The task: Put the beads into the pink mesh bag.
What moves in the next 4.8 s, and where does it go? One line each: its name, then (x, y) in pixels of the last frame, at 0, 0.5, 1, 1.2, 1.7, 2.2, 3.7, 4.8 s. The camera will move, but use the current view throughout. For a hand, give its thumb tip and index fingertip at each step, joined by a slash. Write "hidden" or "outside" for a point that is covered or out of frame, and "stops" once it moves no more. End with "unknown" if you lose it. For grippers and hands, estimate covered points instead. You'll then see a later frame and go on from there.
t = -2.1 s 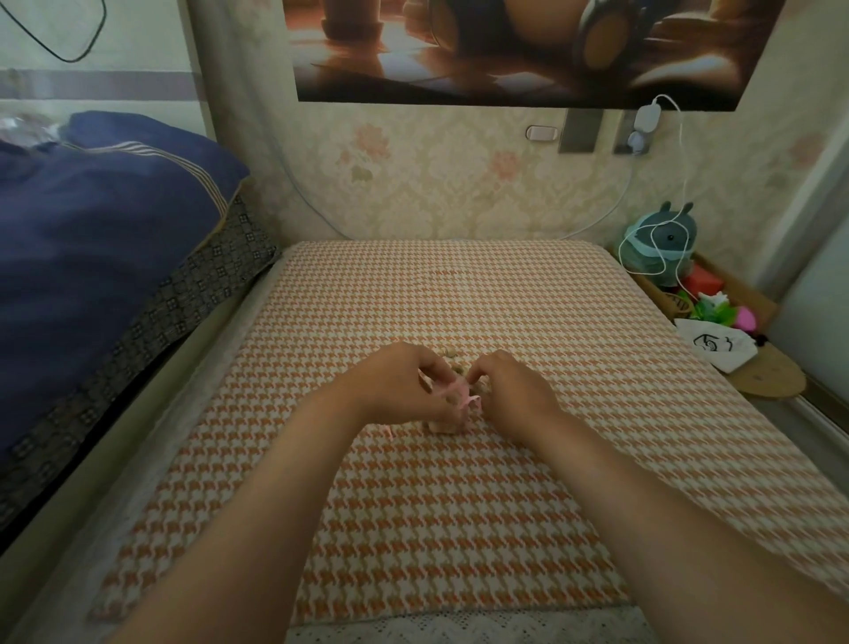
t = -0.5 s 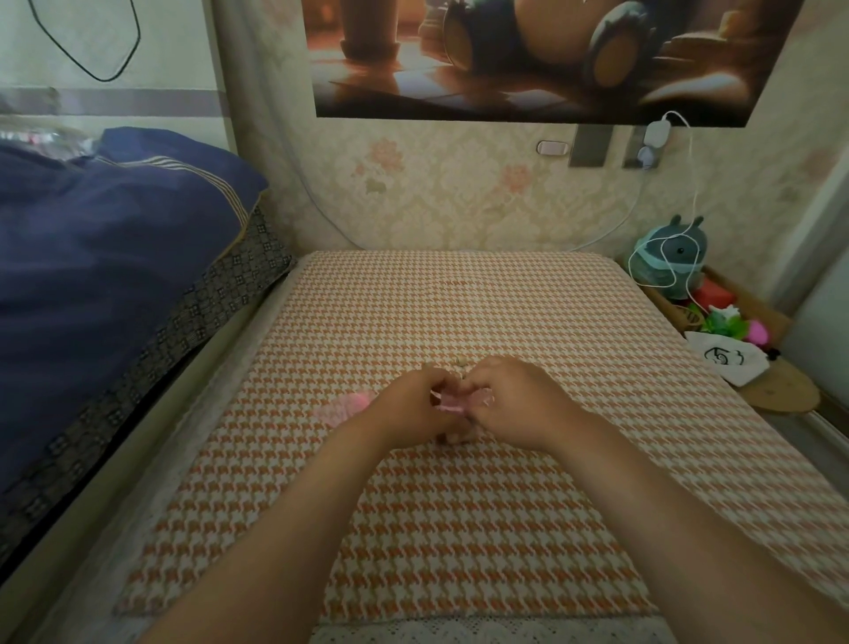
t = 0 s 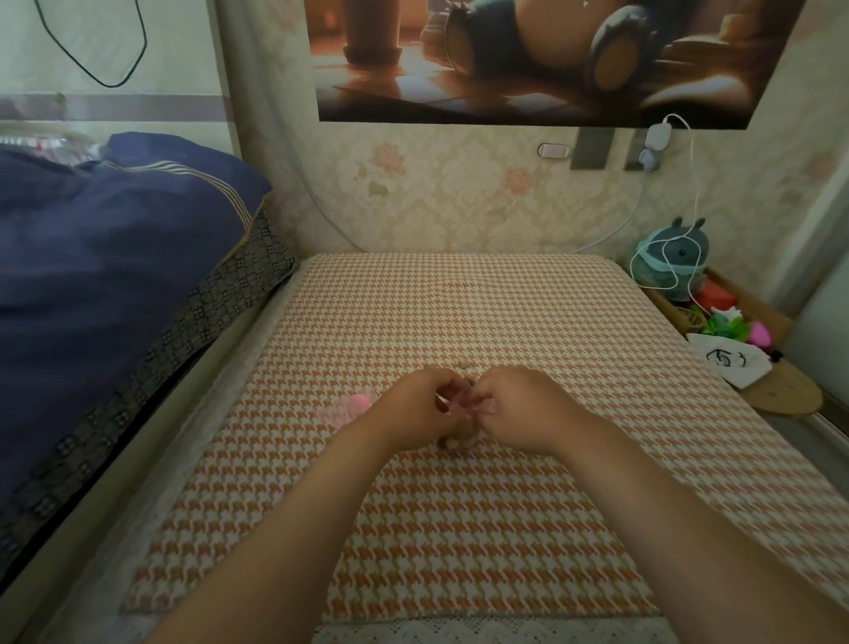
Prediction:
pink mesh bag full of beads: (459, 424) (460, 426) (457, 433) (457, 433) (457, 430) (457, 429) (455, 412) (435, 466)
left hand: (471, 423)/(471, 395) (464, 417)/(466, 397) (448, 413)/(453, 413) (452, 411)/(454, 410) (447, 406)/(450, 406) (427, 403)/(427, 408) (398, 379)/(399, 398) (434, 394)/(441, 415)
right hand: (466, 407)/(461, 413) (470, 400)/(468, 403) (464, 410)/(460, 410) (455, 412)/(465, 408) (463, 410)/(462, 378) (492, 409)/(486, 423) (502, 394)/(490, 399) (463, 405)/(459, 400)

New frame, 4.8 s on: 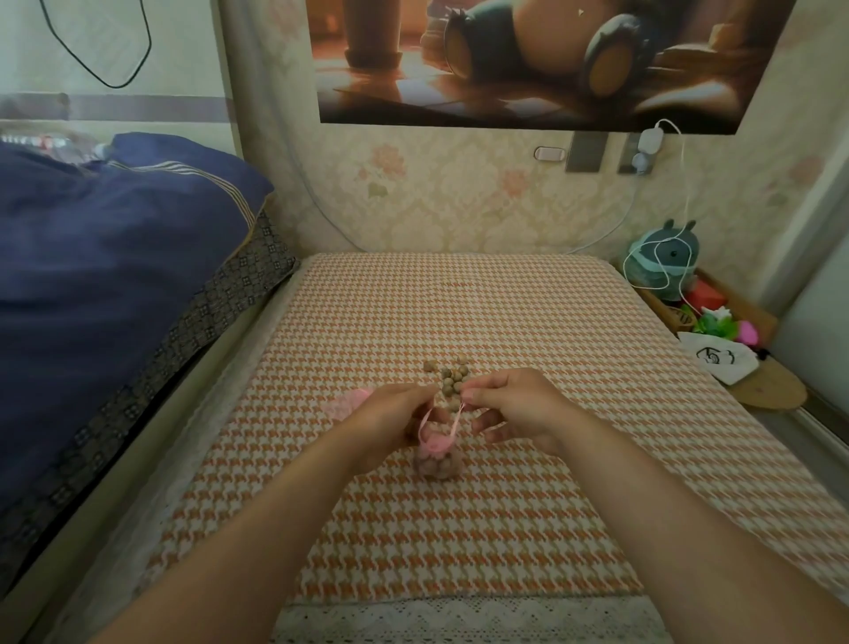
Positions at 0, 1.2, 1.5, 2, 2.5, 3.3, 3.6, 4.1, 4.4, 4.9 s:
pink mesh bag full of beads: (436, 457) (434, 449) (430, 445) (426, 450) (419, 452) (435, 445) (440, 446) stops
left hand: (436, 388)/(442, 408) (420, 408)/(420, 418) (423, 426)/(405, 419) (422, 426)/(406, 449) (394, 427)/(383, 449) (431, 414)/(434, 409) (444, 406)/(436, 394) (440, 414)/(438, 397) (433, 419)/(438, 407) (434, 418)/(431, 406)
right hand: (464, 399)/(460, 394) (438, 412)/(447, 423) (450, 419)/(456, 431) (420, 434)/(417, 431) (411, 429)/(413, 435) (442, 415)/(433, 412) (442, 415)/(437, 414) (445, 405)/(441, 403) (443, 405)/(446, 410) (442, 420)/(444, 436)

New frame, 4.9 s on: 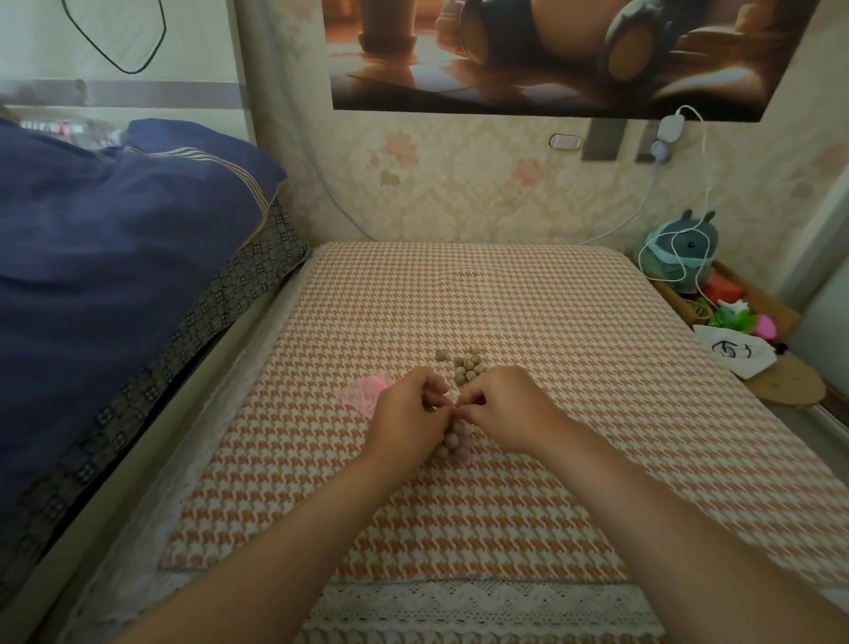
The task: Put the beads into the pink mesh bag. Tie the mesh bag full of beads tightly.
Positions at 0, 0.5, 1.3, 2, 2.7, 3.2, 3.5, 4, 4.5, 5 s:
pink mesh bag full of beads: (454, 440) (458, 445) (450, 440) (454, 446) (315, 390) (308, 402) (304, 408) stops
pink mesh drawstring bag: (366, 394) (366, 394) (366, 394) (366, 394) (349, 396) (367, 398) (395, 404) (467, 419) (486, 428) (484, 431)
left hand: (447, 405)/(445, 393) (463, 418)/(460, 414) (432, 412)/(435, 418) (453, 437)/(437, 406) (301, 390)/(298, 371) (362, 387)/(361, 366) (390, 401)/(396, 364) (466, 401)/(459, 384) (471, 416)/(478, 399) (484, 402)/(473, 412)
right hand: (454, 407)/(457, 423) (463, 414)/(455, 425) (469, 426)/(473, 435) (462, 435)/(456, 432) (373, 394)/(367, 374) (387, 398)/(378, 378) (415, 392)/(413, 357) (466, 401)/(467, 388) (482, 408)/(480, 416) (478, 407)/(481, 419)

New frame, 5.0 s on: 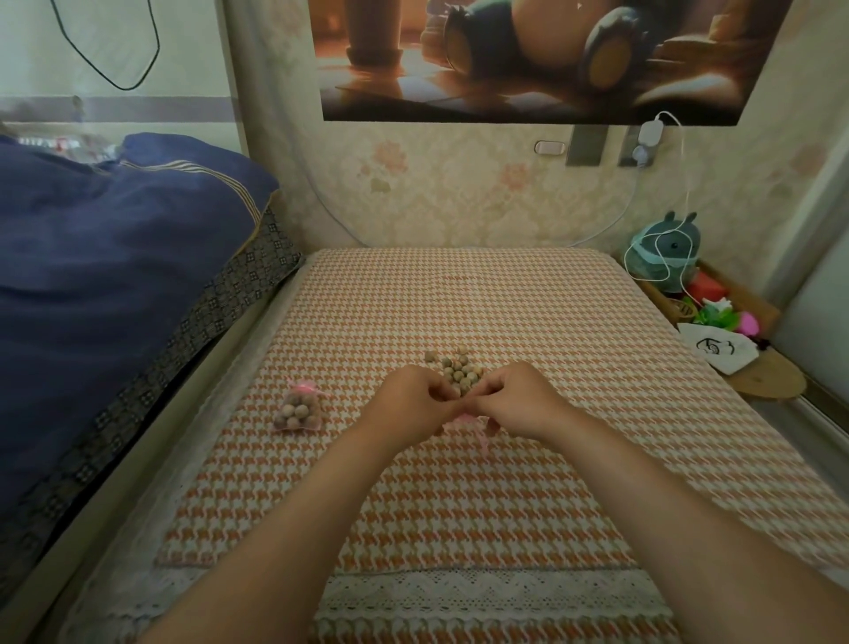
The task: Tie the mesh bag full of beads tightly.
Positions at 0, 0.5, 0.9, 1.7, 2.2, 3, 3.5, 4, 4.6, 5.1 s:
pink mesh drawstring bag: (464, 425) (461, 421) (455, 425) (437, 444) (441, 446) (433, 457) (455, 460) (449, 450) (424, 431) (418, 393)
left hand: (467, 399)/(457, 410) (440, 393)/(452, 390) (436, 396)/(452, 400) (448, 401)/(449, 403) (463, 412)/(461, 408) (457, 414)/(452, 419) (455, 426)/(455, 425) (444, 434)/(431, 431) (428, 376)/(414, 410) (409, 373)/(420, 371)
right hand: (462, 404)/(465, 415) (468, 403)/(465, 402) (456, 408)/(455, 407) (462, 429)/(467, 424) (457, 428)/(462, 420) (452, 449)/(454, 436) (459, 445)/(466, 442) (461, 443)/(466, 427) (457, 412)/(445, 385) (456, 389)/(439, 381)

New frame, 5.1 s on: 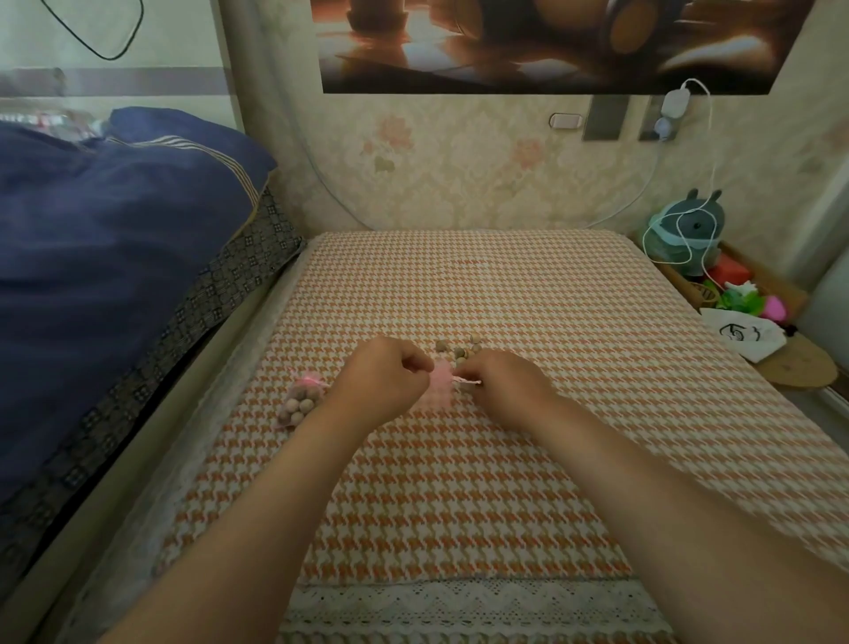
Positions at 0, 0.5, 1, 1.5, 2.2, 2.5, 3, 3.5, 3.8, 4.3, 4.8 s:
pink mesh drawstring bag: (432, 388) (442, 395) (448, 399) (453, 398) (454, 400) (459, 404) (457, 405) (489, 390) (500, 390) (488, 389) (490, 392)
small wooden bead: hidden (438, 345) (445, 403) (463, 411) hidden hidden hidden hidden hidden hidden hidden
small wooden bead: hidden hidden hidden hidden (482, 360) (440, 364) hidden hidden hidden hidden hidden
left hand: (422, 366)/(433, 363) (437, 375)/(441, 363) (443, 379)/(449, 371) (446, 369)/(451, 366) (445, 375)/(451, 371) (452, 376)/(457, 378) (451, 377)/(457, 372) (490, 351)/(499, 351) (450, 348)/(461, 345) (459, 376)/(461, 378) (498, 356)/(495, 352)
right hand: (470, 382)/(452, 373) (441, 338)/(444, 331) (437, 366)/(436, 366) (481, 382)/(470, 389) (479, 358)/(477, 352) (439, 365)/(444, 364) (452, 372)/(440, 376) (510, 364)/(521, 390) (517, 357)/(523, 377) (504, 353)/(504, 375) (500, 352)/(495, 369)

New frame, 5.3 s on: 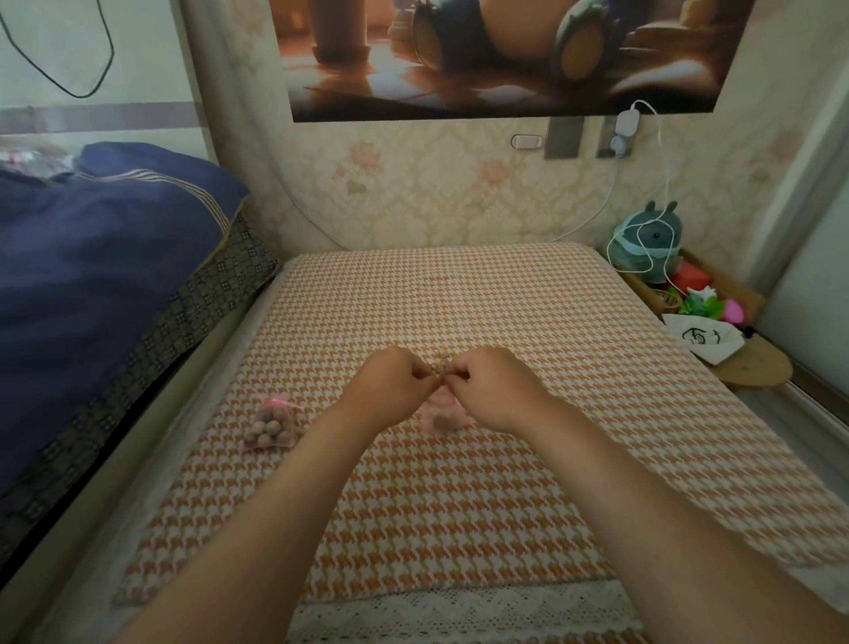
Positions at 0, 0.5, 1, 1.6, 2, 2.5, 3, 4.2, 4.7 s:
pink mesh drawstring bag: (444, 410) (408, 398) (403, 398) (412, 406) (412, 400) (413, 397) (418, 393) (414, 388) (406, 383)
left hand: (436, 376)/(424, 400) (393, 371)/(402, 384) (385, 374)/(400, 370) (401, 375)/(413, 372) (396, 358)/(405, 358) (404, 366)/(418, 346) (401, 343)/(408, 333) (404, 360)/(415, 361) (390, 355)/(404, 358)
right hand: (447, 372)/(442, 386) (455, 377)/(442, 367) (445, 381)/(442, 384) (401, 368)/(401, 361) (415, 375)/(414, 386) (429, 364)/(411, 368) (432, 360)/(418, 361) (458, 346)/(443, 342) (452, 363)/(429, 354)

